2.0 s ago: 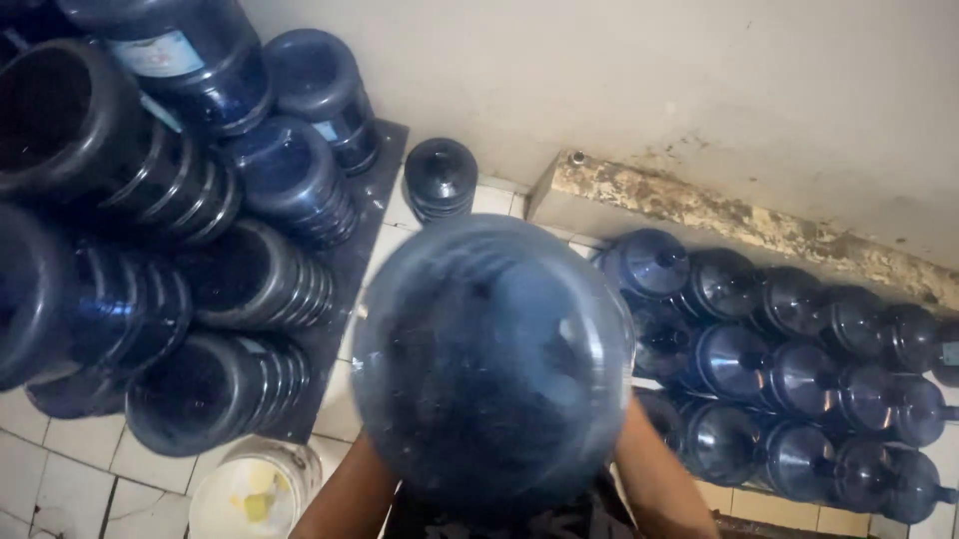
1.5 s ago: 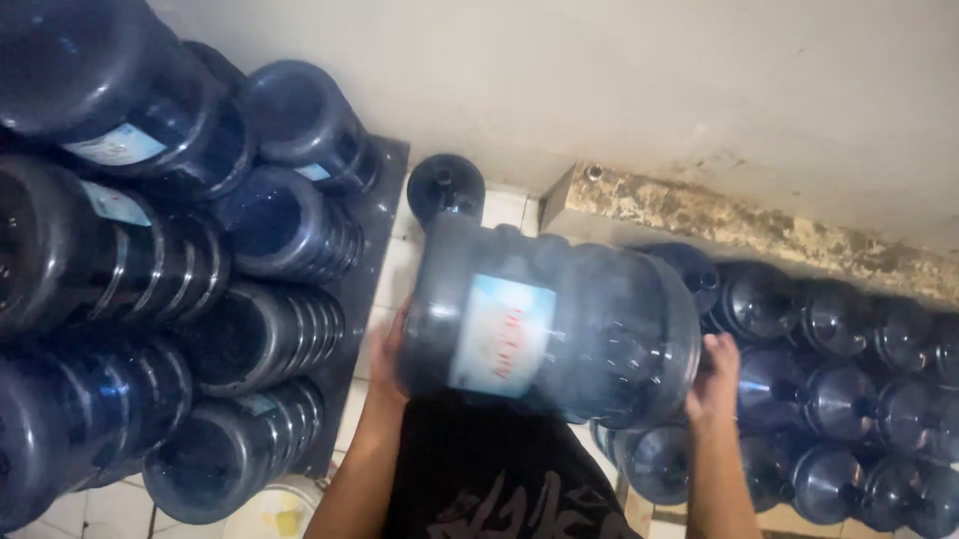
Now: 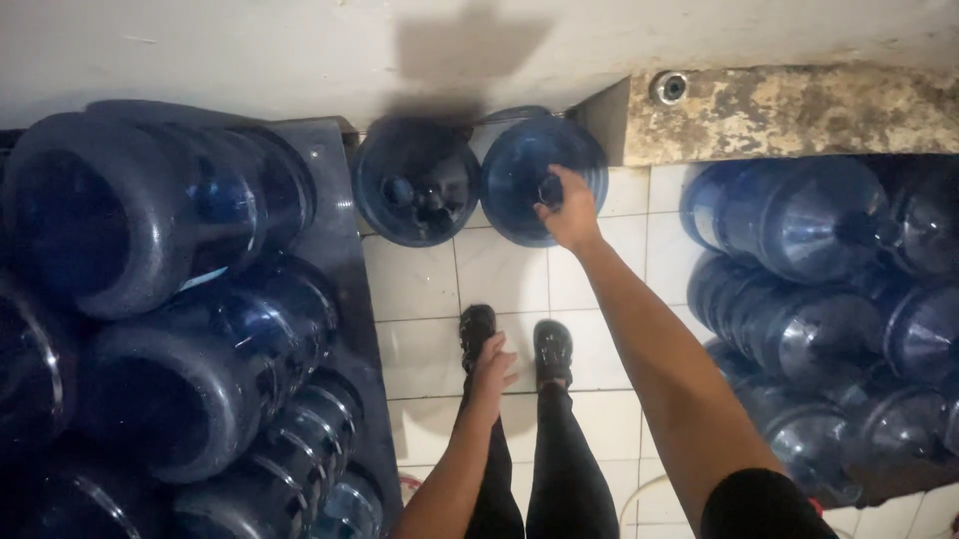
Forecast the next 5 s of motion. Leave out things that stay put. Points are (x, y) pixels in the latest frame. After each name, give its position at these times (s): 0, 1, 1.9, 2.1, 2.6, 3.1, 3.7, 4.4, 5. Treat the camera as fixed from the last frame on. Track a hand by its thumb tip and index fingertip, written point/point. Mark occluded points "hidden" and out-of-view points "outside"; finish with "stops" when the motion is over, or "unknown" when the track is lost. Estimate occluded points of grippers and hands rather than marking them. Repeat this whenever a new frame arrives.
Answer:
blue water jug with label: (542, 180) (530, 159) (530, 159) (530, 159) (530, 159) hidden hidden hidden hidden
blue water jug with label: (787, 431) (787, 431) (787, 431) (797, 435) (776, 441) outside outside outside outside
left hand: (509, 353)/(503, 333) outside outside outside outside outside outside outside outside
right hand: (540, 205)/(553, 169) outside outside outside outside outside unknown

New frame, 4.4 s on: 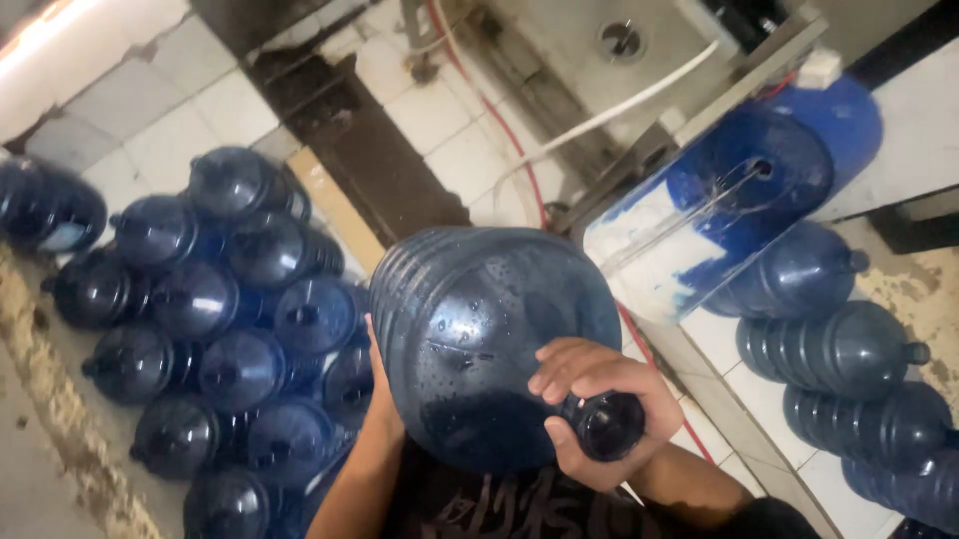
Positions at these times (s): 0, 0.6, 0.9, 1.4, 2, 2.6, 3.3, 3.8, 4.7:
blue water jug with label: (491, 344) (501, 195) (500, 80) outside outside outside outside outside outside
white water hose: (614, 109) (614, 109) (614, 109) (614, 109) (614, 109) (614, 109) (682, 61) outside outside
left hand: (372, 319)/(414, 302) (385, 136)/(417, 145) (393, 33)/(421, 53) outside outside outside outside outside outside
right hand: (553, 417)/(584, 383) (558, 84)/(594, 46) outside outside outside outside outside/(690, 1) outside outside

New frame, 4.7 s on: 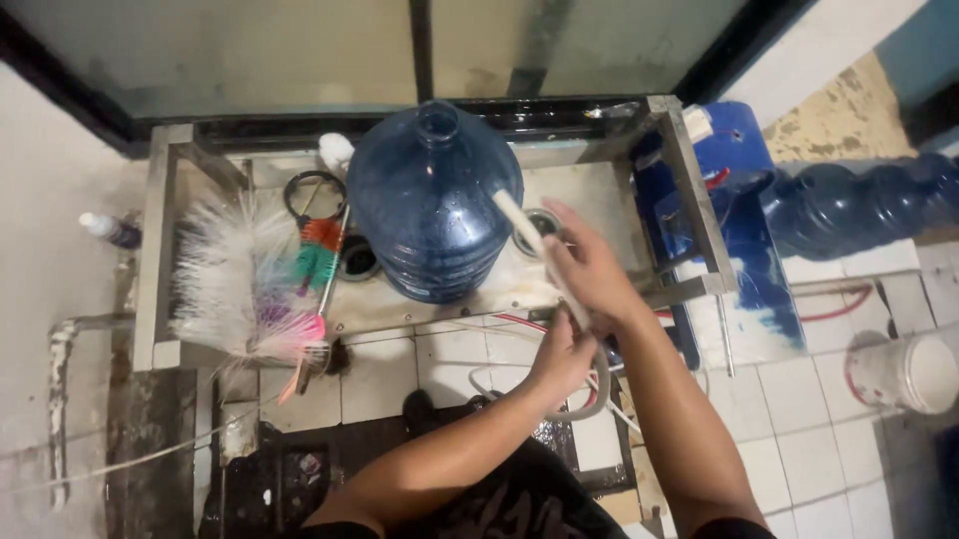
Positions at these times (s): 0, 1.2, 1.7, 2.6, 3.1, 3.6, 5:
blue water jug with label: (436, 202) (433, 188) (406, 155) (449, 136) (482, 163) (436, 152) (418, 170)
white water hose: (566, 292) (544, 254) (539, 197) (559, 156) (580, 175) (564, 246) (555, 223)
left hand: (597, 333)/(594, 318) (447, 164)/(386, 120) (457, 123)/(424, 76) (494, 97)/(474, 53) (506, 109)/(479, 66) (391, 107)/(366, 91) (376, 91)/(348, 82)
right hand: (555, 244)/(552, 211) (520, 212)/(506, 183) (507, 172)/(501, 142) (536, 126)/(520, 97) (568, 156)/(558, 131) (557, 226)/(549, 210) (536, 198)/(525, 177)

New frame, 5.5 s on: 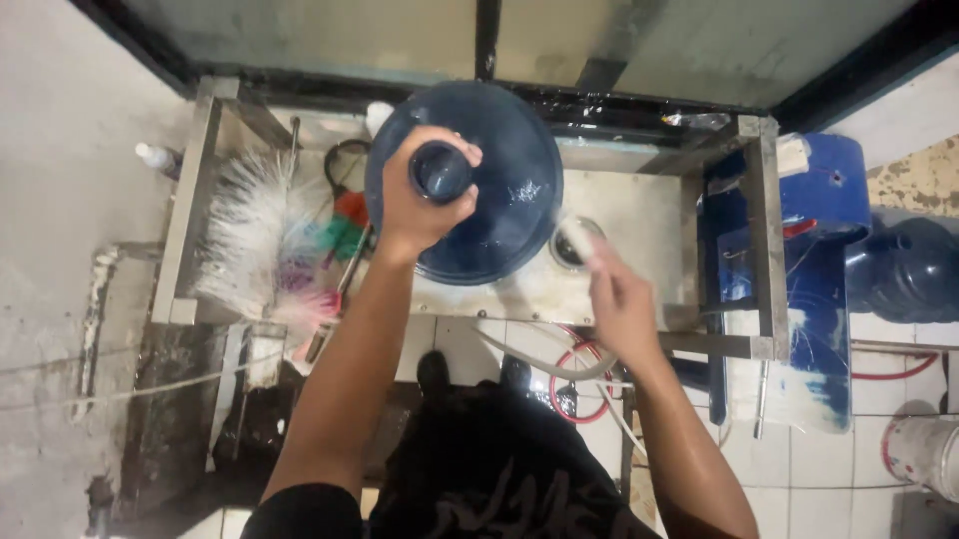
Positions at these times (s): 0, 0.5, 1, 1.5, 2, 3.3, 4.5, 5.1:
blue water jug with label: (465, 183) (452, 176) (437, 185) (426, 195) (439, 202) (501, 200) (479, 197) (405, 186)
white water hose: (602, 277) (584, 276) (584, 271) (603, 287) (606, 258) (670, 311) (672, 326) (578, 315)
left hand: (474, 184)/(456, 142) (423, 152)/(384, 118) (404, 154)/(372, 132) (521, 223)/(512, 185) (566, 243)/(566, 206) (608, 289)/(640, 270) (602, 280)/(623, 253) (399, 169)/(365, 149)
right hand: (593, 265)/(589, 237) (581, 260)/(572, 236) (582, 261)/(574, 237) (595, 292)/(584, 249) (587, 255)/(591, 240) (647, 298)/(657, 297) (670, 327)/(665, 317) (567, 300)/(560, 273)

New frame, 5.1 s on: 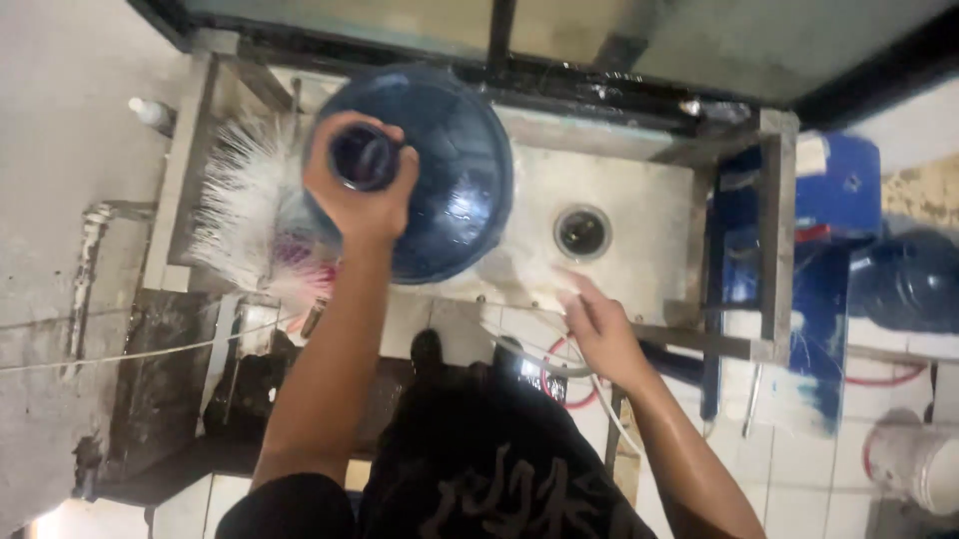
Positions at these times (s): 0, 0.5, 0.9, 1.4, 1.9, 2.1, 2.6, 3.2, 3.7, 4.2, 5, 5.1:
blue water jug with label: (412, 172) (427, 185) (410, 205) (438, 218) (472, 232) (478, 220) (472, 229) (441, 213) (436, 231) (439, 247) (436, 232) (437, 233)
white water hose: (581, 314) (515, 284) (508, 284) (510, 295) (537, 293) (543, 287) (503, 291) (526, 310) (532, 288) (511, 285) (574, 247) (578, 253)
left hand: (406, 153)/(372, 131) (282, 188)/(262, 184) (260, 265)/(256, 255) (290, 267)/(284, 255) (314, 250)/(322, 235) (312, 216)/(314, 215) (311, 206)/(281, 198) (368, 199)/(313, 185) (404, 233)/(365, 208) (384, 242)/(325, 223) (369, 212)/(331, 200) (367, 214)/(336, 201)
right hand: (571, 298)/(566, 269) (517, 276)/(506, 227) (517, 263)/(513, 225) (513, 281)/(504, 246) (534, 289)/(541, 246) (539, 283)/(547, 240) (500, 292)/(503, 245) (521, 296)/(524, 258) (511, 274)/(501, 239) (501, 279)/(496, 236) (567, 229)/(569, 206) (566, 229)/(567, 209)

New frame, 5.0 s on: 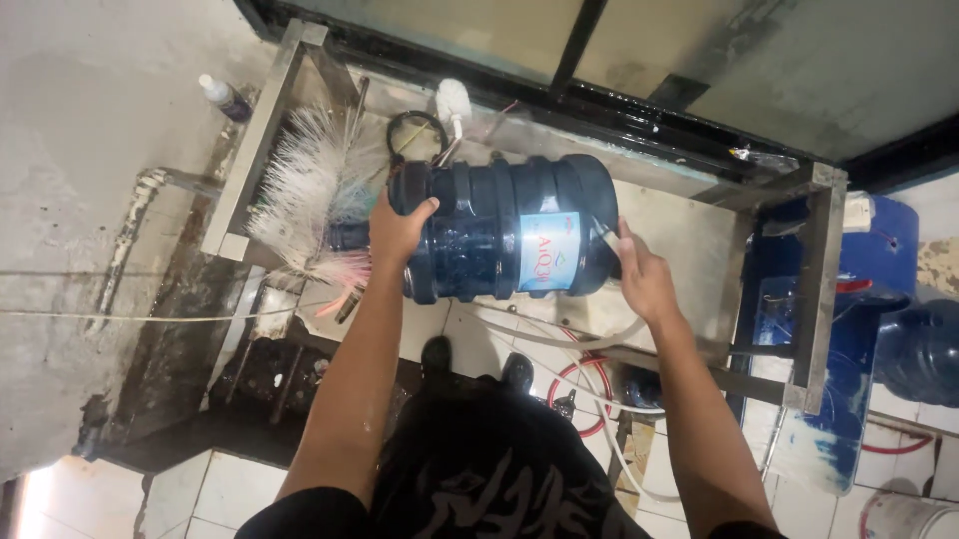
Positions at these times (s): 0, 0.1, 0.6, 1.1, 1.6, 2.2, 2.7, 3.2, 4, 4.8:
blue water jug with label: (494, 229) (494, 230) (512, 212) (520, 212) (522, 225) (521, 229) (523, 227) (545, 213) (550, 217) (515, 225)
white water hose: (626, 262) (627, 269) (633, 268) (636, 284) (637, 255) (563, 283) (653, 305) (669, 300) (679, 285) (585, 249)
left hand: (435, 200)/(397, 184) (434, 201)/(403, 186) (447, 225)/(397, 195) (469, 195)/(409, 167) (453, 215)/(413, 187) (471, 221)/(461, 192) (487, 205)/(479, 179) (614, 209)/(600, 169) (612, 219)/(600, 178) (543, 217)/(536, 179)
right hand: (624, 243)/(626, 222) (620, 244)/(621, 225) (621, 249)/(625, 220) (627, 272)/(643, 241) (627, 230)/(633, 208) (557, 271)/(566, 254) (653, 280)/(656, 259) (664, 293)/(660, 266) (664, 269)/(653, 251) (563, 229)/(578, 217)

